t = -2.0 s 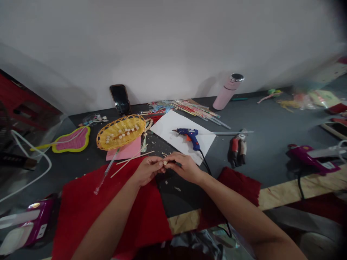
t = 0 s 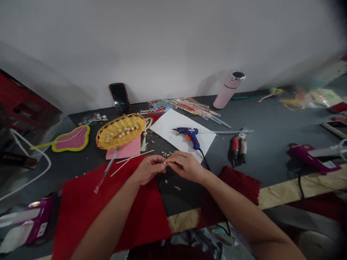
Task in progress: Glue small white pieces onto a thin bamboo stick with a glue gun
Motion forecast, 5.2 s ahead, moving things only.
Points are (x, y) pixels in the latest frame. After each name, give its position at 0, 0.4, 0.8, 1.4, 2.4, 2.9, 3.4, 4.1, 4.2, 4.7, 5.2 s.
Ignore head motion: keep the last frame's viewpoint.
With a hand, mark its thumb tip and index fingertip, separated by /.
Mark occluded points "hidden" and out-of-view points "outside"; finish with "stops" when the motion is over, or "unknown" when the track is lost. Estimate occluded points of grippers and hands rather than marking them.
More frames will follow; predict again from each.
left hand: (166, 166)/(167, 164) (165, 165)/(166, 163) (166, 165)/(166, 163) (166, 167)/(166, 164) (165, 167)/(166, 164) (165, 169)/(165, 164) (166, 169)/(165, 165) (166, 167)/(165, 163) (165, 166)/(164, 163) (165, 165)/(166, 162) (162, 161)/(164, 160)
right hand: (170, 164)/(165, 163) (171, 161)/(167, 160) (170, 164)/(168, 165) (170, 163)/(164, 161) (169, 166)/(163, 163) (168, 167)/(163, 162) (168, 167)/(165, 166) (168, 166)/(167, 167) (169, 165)/(168, 164) (170, 163)/(167, 161) (184, 146)/(183, 154)

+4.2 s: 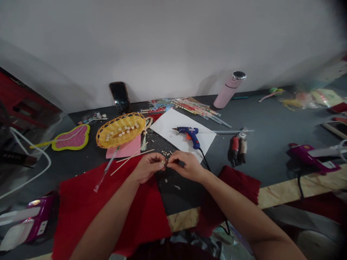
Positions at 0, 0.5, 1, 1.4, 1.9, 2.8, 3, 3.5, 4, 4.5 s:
left hand: (165, 165)/(164, 162) (165, 164)/(166, 161) (162, 160)/(164, 160) (161, 160)/(162, 157) (165, 163)/(165, 162) (165, 162)/(163, 158) (166, 163)/(164, 160) (163, 160)/(164, 155) (164, 161)/(164, 157) (165, 161)/(164, 161)
right hand: (169, 164)/(168, 164) (170, 163)/(167, 160) (184, 145)/(183, 153) (169, 160)/(166, 158) (170, 162)/(164, 162) (169, 160)/(165, 160) (171, 161)/(166, 162) (176, 151)/(174, 151) (168, 161)/(162, 158) (167, 162)/(163, 160)

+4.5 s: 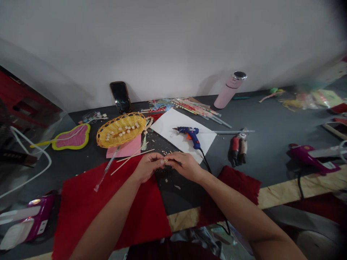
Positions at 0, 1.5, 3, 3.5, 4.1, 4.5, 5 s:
left hand: (165, 161)/(164, 161) (165, 161)/(165, 161) (120, 130)/(120, 133) (150, 150)/(151, 146) (146, 150)/(147, 147) (142, 148)/(142, 146) (140, 148)/(140, 145)
right hand: (167, 162)/(163, 160) (168, 163)/(163, 159) (183, 146)/(177, 142) (190, 138)/(187, 133) (173, 147)/(169, 146) (164, 141)/(167, 141) (151, 141)/(152, 141)

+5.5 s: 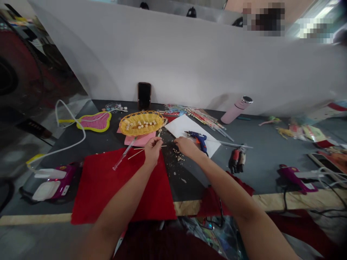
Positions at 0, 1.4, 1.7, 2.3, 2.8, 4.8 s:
left hand: (161, 141)/(161, 139) (172, 145)/(173, 147) (180, 150)/(179, 153) (182, 158)/(182, 160) (181, 166)/(178, 166) (184, 170)/(183, 161)

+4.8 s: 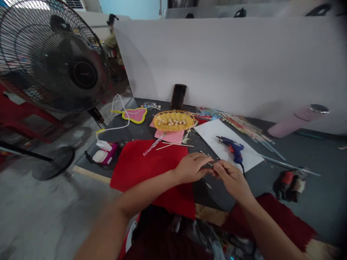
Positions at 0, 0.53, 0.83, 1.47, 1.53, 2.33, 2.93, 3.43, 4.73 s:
left hand: (214, 170)/(213, 162) (182, 142)/(182, 140) (185, 145)/(185, 141) (192, 152)/(195, 153) (192, 153)/(195, 153) (191, 152)/(194, 149) (203, 150)/(203, 151) (200, 154)/(202, 156) (193, 146)/(196, 143)
right hand: (215, 165)/(216, 173) (288, 169)/(278, 167) (271, 173)/(266, 177) (216, 179)/(210, 179) (219, 177)/(212, 177) (216, 155)/(210, 152) stops

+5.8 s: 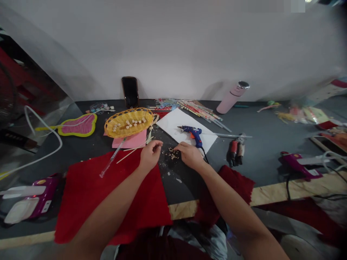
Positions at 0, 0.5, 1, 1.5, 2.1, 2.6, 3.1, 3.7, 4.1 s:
left hand: (160, 147)/(163, 145) (162, 152)/(167, 151) (163, 153)/(170, 149) (170, 152)/(172, 152) (169, 152)/(168, 153) (169, 152)/(169, 153) (169, 151)/(168, 154) (170, 153)/(170, 155) (170, 153)/(170, 156)
right hand: (183, 150)/(174, 150) (177, 151)/(173, 149) (174, 152)/(173, 151) (173, 152)/(170, 151) (172, 154)/(177, 151) (176, 150)/(172, 150) (174, 153)/(170, 152) stops

